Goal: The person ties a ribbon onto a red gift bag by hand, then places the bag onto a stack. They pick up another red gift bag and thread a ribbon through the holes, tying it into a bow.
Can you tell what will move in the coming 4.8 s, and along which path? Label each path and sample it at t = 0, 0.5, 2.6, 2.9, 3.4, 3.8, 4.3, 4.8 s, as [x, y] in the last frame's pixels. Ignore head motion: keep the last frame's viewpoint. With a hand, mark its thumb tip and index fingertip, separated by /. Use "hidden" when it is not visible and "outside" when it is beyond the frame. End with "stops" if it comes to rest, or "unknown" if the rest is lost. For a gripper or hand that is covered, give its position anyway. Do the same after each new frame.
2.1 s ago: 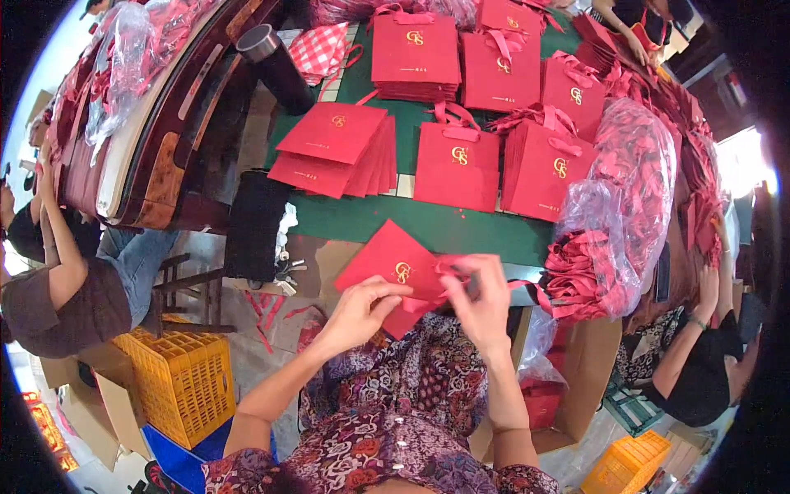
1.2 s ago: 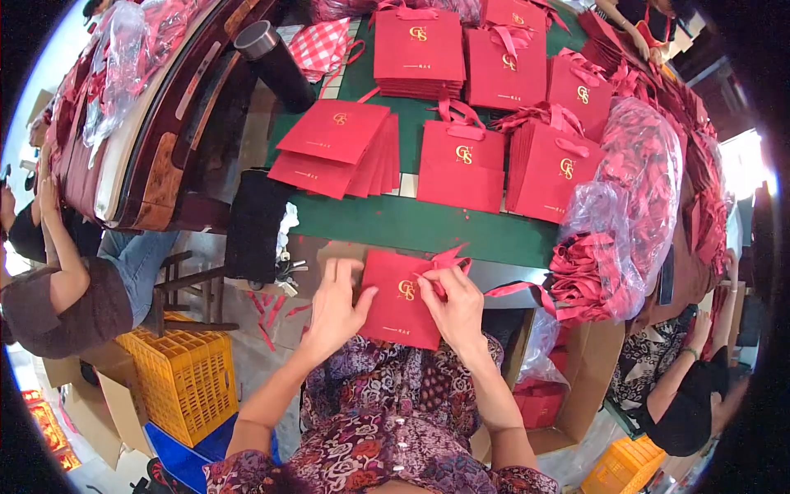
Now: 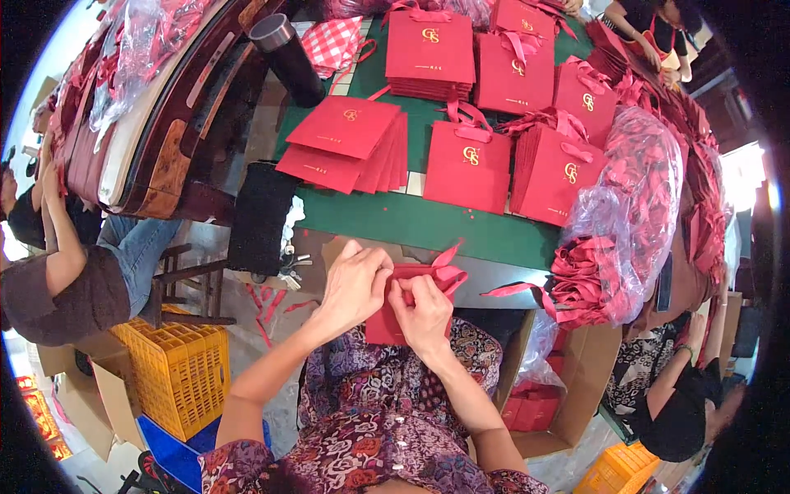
red paper gift bag: [405, 305] [411, 313] [427, 307] [427, 307] [433, 307] [433, 311] [440, 326] [410, 314]
red satin ribbon: [442, 267] [441, 271] [440, 293] [439, 294] [442, 302] [442, 306] [467, 287] [442, 268]
left hand: [385, 272]/[382, 269] [388, 278]/[386, 277] [413, 272]/[412, 262] [422, 256]/[413, 249] [438, 256]/[436, 255] [442, 267]/[442, 261] [424, 338]/[422, 290] [392, 321]/[389, 278]
right hand: [394, 284]/[405, 289] [394, 293]/[405, 297] [470, 248]/[482, 254] [466, 249]/[478, 254] [451, 255]/[449, 246] [450, 262]/[445, 256] [499, 250]/[494, 250] [502, 260]/[508, 250]

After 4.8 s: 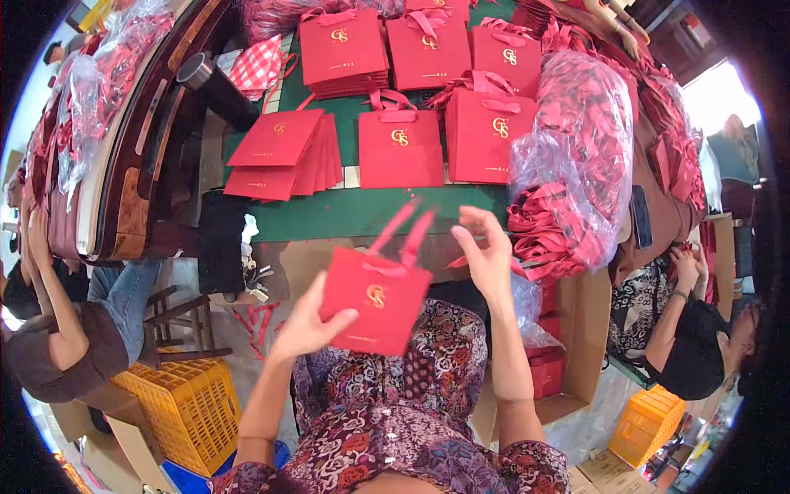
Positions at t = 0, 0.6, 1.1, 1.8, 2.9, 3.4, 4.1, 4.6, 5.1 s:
red paper gift bag: [374, 301] [387, 272] [403, 284] [410, 291] [414, 295] [418, 292] [407, 272] [389, 269] [390, 260]
red satin ribbon: [395, 251] [396, 217] [412, 218] [408, 225] [410, 237] [422, 242] [404, 210] [397, 211] [397, 211]
red satin ribbon: [462, 262] [506, 256] [506, 286] [490, 292] [496, 287] [429, 281] [416, 245] [429, 290] [427, 255]
left hand: [357, 311]/[347, 271] [411, 315]/[411, 271] [402, 275]/[413, 241] [401, 276]/[412, 261] [411, 289]/[411, 281] [415, 287]/[416, 281] [407, 251]/[396, 235] [431, 322]/[434, 308] [391, 295]/[388, 286]
right hand: [456, 232]/[460, 220] [459, 262]/[464, 258] [431, 281]/[437, 278] [422, 273]/[429, 278] [424, 273]/[427, 271] [437, 240]/[437, 239] [417, 251]/[432, 264] [418, 237]/[426, 244] [384, 313]/[388, 286]

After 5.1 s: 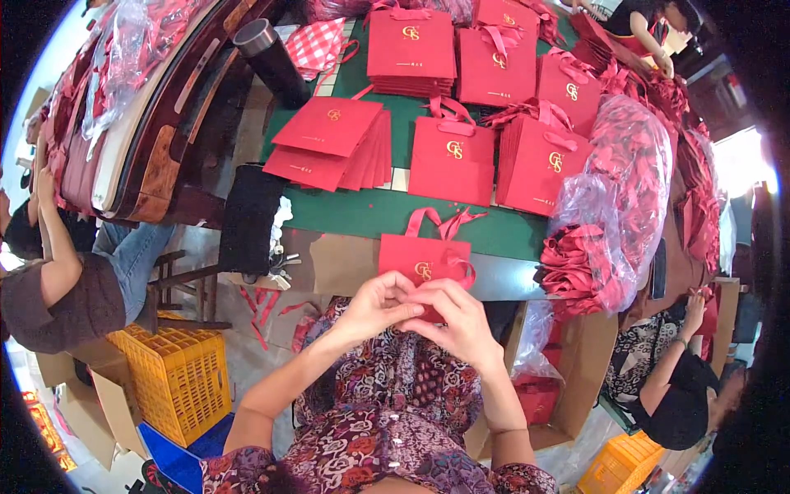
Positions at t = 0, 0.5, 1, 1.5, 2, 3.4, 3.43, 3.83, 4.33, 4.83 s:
red paper gift bag: [422, 269] [417, 278] [422, 286] [426, 289] [427, 300] [427, 306] [426, 306] [427, 306] [432, 299] [434, 288]
red satin ribbon: [437, 222] [436, 222] [441, 228] [443, 231] [448, 238] [444, 235] [444, 235] [447, 235] [469, 238] [477, 236]
red satin ribbon: [462, 272] [459, 259] [457, 258] [444, 259] [427, 265] [438, 301] [437, 301] [437, 300] [441, 314] [446, 289]
left hand: [418, 305]/[415, 295] [393, 264]/[393, 243] [401, 267]/[403, 246] [404, 269]/[408, 257] [418, 281]/[412, 268] [420, 257]/[409, 258] [419, 257]/[408, 258] [417, 256]/[410, 255] [430, 264]/[425, 261] [422, 266]/[415, 234]
right hand: [410, 322]/[419, 297] [422, 276]/[429, 272] [418, 267]/[427, 268] [416, 270]/[426, 272] [433, 270]/[437, 259] [450, 250]/[463, 255] [454, 248]/[466, 254] [464, 251]/[477, 252] [444, 263]/[443, 254] [462, 253]/[459, 250]

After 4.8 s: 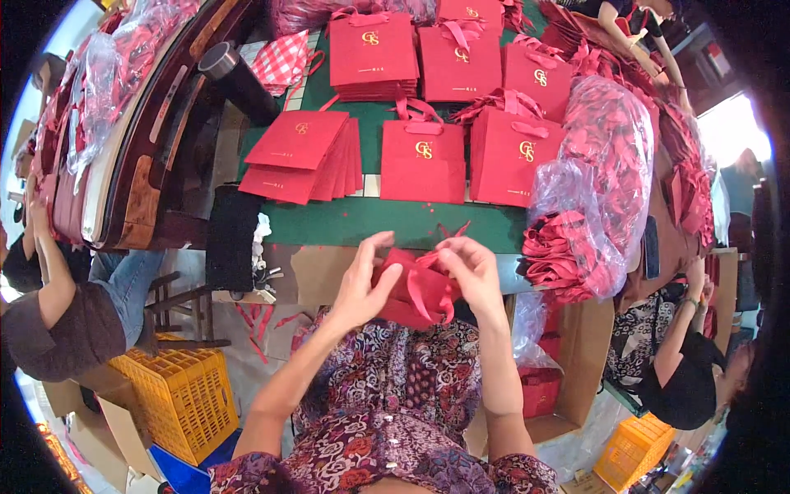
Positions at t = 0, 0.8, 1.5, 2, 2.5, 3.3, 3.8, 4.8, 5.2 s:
red paper gift bag: [415, 290] [394, 283] [424, 163] [426, 169] stops
red paper gift bag: [296, 140] [296, 140] [296, 140] [296, 140] [295, 139] [407, 270] [408, 262] [398, 271] [404, 279]
red satin ribbon: [452, 235] [409, 244] [425, 105] stops
red satin ribbon: [426, 290] [435, 219] [425, 126] [425, 136] stops
red satin ribbon: hidden hidden hidden hidden hidden [467, 249] [408, 279] [401, 303] [415, 311]
left hand: [400, 269]/[391, 238] [374, 282]/[362, 234] [408, 155]/[376, 122] [395, 164]/[386, 122] [300, 174]/[314, 145] [429, 327]/[443, 310] [409, 277]/[424, 273] [373, 260]/[355, 242] [408, 260]/[406, 230]
right hand: [440, 252]/[437, 250] [470, 236]/[475, 222] [461, 252]/[463, 246] [464, 254]/[466, 248] [483, 264]/[485, 256] [445, 273]/[449, 270] [396, 328]/[391, 323] [435, 258]/[437, 253] [430, 250]/[437, 246]

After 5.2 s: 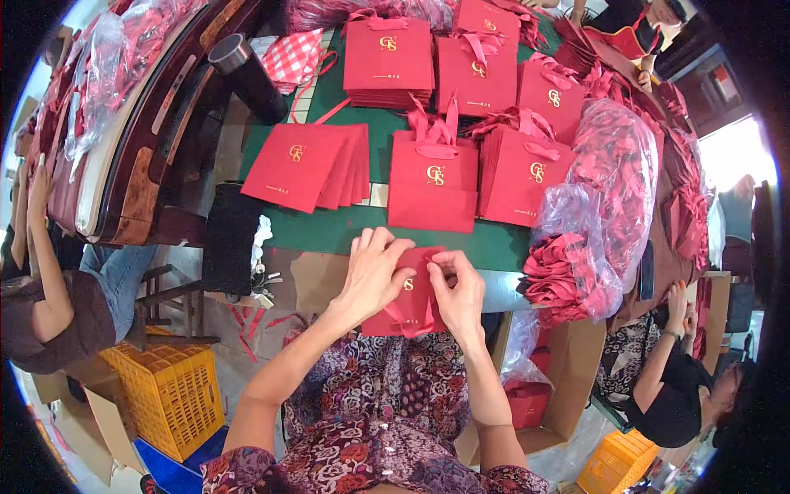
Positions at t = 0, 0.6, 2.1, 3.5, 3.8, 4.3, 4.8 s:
red satin ribbon: [413, 324] [413, 329] [421, 297] [417, 301] [393, 303] [421, 301] [427, 274]
left hand: [409, 272]/[409, 242] [413, 274]/[421, 261] [411, 274]/[416, 260] [426, 355]/[428, 351] [399, 334]/[415, 333] [417, 361]/[432, 374] [380, 285]/[380, 255]
right hand: [432, 264]/[439, 260] [429, 267]/[438, 265] [467, 258]/[470, 258] [415, 308]/[422, 299] [412, 351]/[426, 325] [436, 370]/[436, 361] [407, 294]/[411, 288]

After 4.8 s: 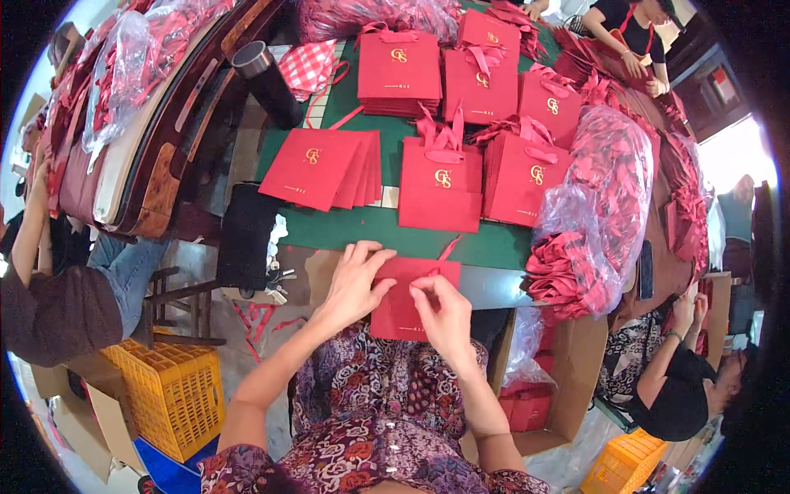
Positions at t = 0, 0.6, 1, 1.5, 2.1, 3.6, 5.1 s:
red paper gift bag: [410, 299] [409, 308] [416, 310] [417, 322] [419, 333] [416, 316] [409, 327]
red satin ribbon: [434, 272] [433, 272] [431, 272] [423, 320] [425, 333] [425, 324] [430, 281]
left hand: [390, 283]/[390, 254] [394, 286]/[399, 274] [397, 292]/[400, 285] [409, 302]/[408, 291] [414, 314]/[410, 308] [425, 275]/[420, 276] [386, 329]/[381, 291]
right hand: [416, 291]/[420, 285] [410, 288]/[416, 290] [410, 292]/[414, 293] [426, 285]/[430, 280] [420, 303]/[418, 300] [434, 270]/[432, 263] [467, 248]/[473, 235]

